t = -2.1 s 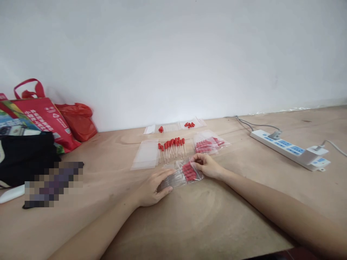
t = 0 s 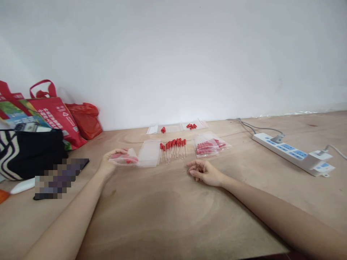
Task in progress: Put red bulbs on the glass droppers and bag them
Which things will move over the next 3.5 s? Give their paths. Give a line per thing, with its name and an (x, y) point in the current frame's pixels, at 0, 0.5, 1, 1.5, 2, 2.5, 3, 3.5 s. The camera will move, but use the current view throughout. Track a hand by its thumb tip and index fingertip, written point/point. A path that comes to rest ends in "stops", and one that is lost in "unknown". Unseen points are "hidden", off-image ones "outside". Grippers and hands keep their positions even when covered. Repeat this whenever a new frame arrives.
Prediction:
clear zip bag of red-bulb droppers: (124, 159) (125, 167) stops
clear zip bag: hidden hidden (151, 153) (188, 179) (189, 177) (183, 178) stops
left hand: (130, 155)/(126, 153) (129, 156)/(132, 152) (145, 158)/(147, 161) (170, 181)/(175, 181) unknown
right hand: (188, 173)/(187, 168) (188, 174)/(186, 168) (189, 174)/(187, 169) (195, 159)/(196, 161) (197, 168)/(203, 174) (195, 187)/(196, 183) (199, 189)/(189, 185) (200, 186)/(195, 185)

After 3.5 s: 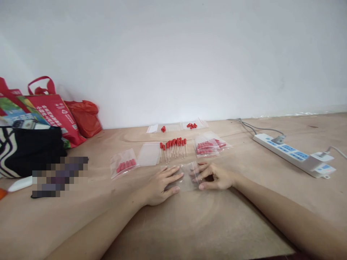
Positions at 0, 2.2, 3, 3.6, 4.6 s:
glass dropper with red bulb: hidden (173, 149) (198, 165) (183, 179) (184, 178)
glass dropper with red bulb: hidden hidden (175, 150) (175, 150) (191, 139)
right hand: (199, 187)/(195, 186) (173, 151)/(173, 149) (202, 158)/(204, 158) (193, 177)/(195, 178) (189, 141)/(190, 131)

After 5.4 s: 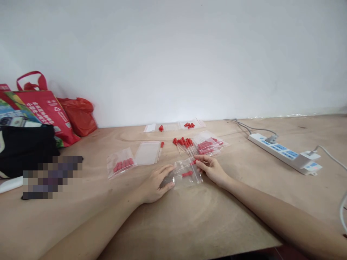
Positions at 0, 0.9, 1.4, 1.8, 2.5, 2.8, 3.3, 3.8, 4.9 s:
glass dropper with red bulb: (191, 163) (182, 173) (182, 173) (182, 173) hidden hidden hidden hidden hidden
glass dropper with red bulb: (161, 149) (161, 149) (186, 138) (206, 153) (185, 168) (182, 169) stops
glass dropper with red bulb: hidden hidden hidden hidden hidden hidden hidden (201, 147) (204, 157)
right hand: (195, 161)/(196, 160) (167, 149)/(166, 145) (187, 138)/(187, 129) (207, 150)/(211, 146) (191, 165)/(192, 165) (196, 158)/(193, 160) (184, 147)/(185, 145) (201, 145)/(201, 135) (202, 156)/(208, 151)

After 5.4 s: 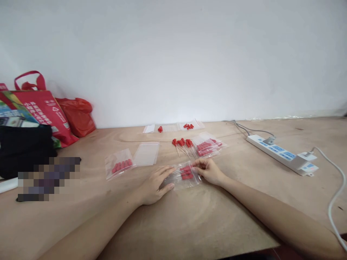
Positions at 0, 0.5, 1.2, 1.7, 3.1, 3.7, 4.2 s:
glass dropper with red bulb: hidden hidden (195, 147) (194, 141) (180, 168) hidden hidden
right hand: (191, 168)/(191, 167) (189, 168)/(191, 168) (196, 148)/(195, 144) (193, 145)/(194, 135) (194, 171)/(195, 167) (191, 172)/(197, 173) (193, 175)/(197, 164)

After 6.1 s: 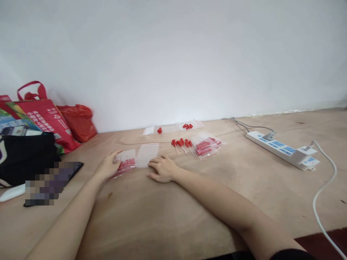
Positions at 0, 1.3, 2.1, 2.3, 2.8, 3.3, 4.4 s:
clear zip bag: (147, 155) (162, 188) (168, 182) (170, 182) (169, 183) hidden (168, 178)
glass dropper with red bulb: hidden hidden (185, 152) (182, 153) (201, 156) (201, 161) (186, 171)
left hand: (118, 159)/(122, 151) (161, 176)/(153, 184) (173, 194)/(181, 179) (176, 193)/(182, 179) (176, 193)/(182, 178) unknown
right hand: (148, 175)/(148, 167) (187, 154)/(191, 154) (189, 156)/(191, 153) (188, 157)/(187, 152) (194, 162)/(200, 149) (195, 159)/(200, 156) (186, 173)/(190, 170)

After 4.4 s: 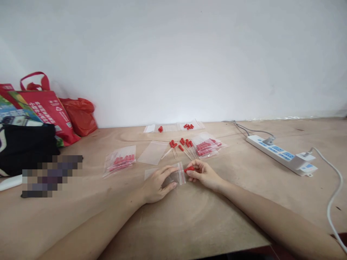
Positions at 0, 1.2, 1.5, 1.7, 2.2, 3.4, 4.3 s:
clear zip bag: (168, 176) (180, 177) (180, 178) (182, 176) stops
glass dropper with red bulb: (186, 170) (183, 179) stops
glass dropper with red bulb: (183, 151) (183, 151) (183, 151) (183, 151) (179, 147) (191, 163) (182, 173)
left hand: (175, 184)/(181, 170) (171, 185)/(176, 176) (171, 185)/(177, 176) (172, 185)/(176, 176) (171, 185)/(176, 176) (171, 183)/(175, 168) (171, 183)/(176, 173)
right hand: (186, 172)/(190, 169) (188, 179)/(192, 179) (202, 190)/(196, 183) (193, 168)/(194, 166) (179, 150)/(179, 145) (195, 159)/(198, 159) (197, 153)/(195, 151)

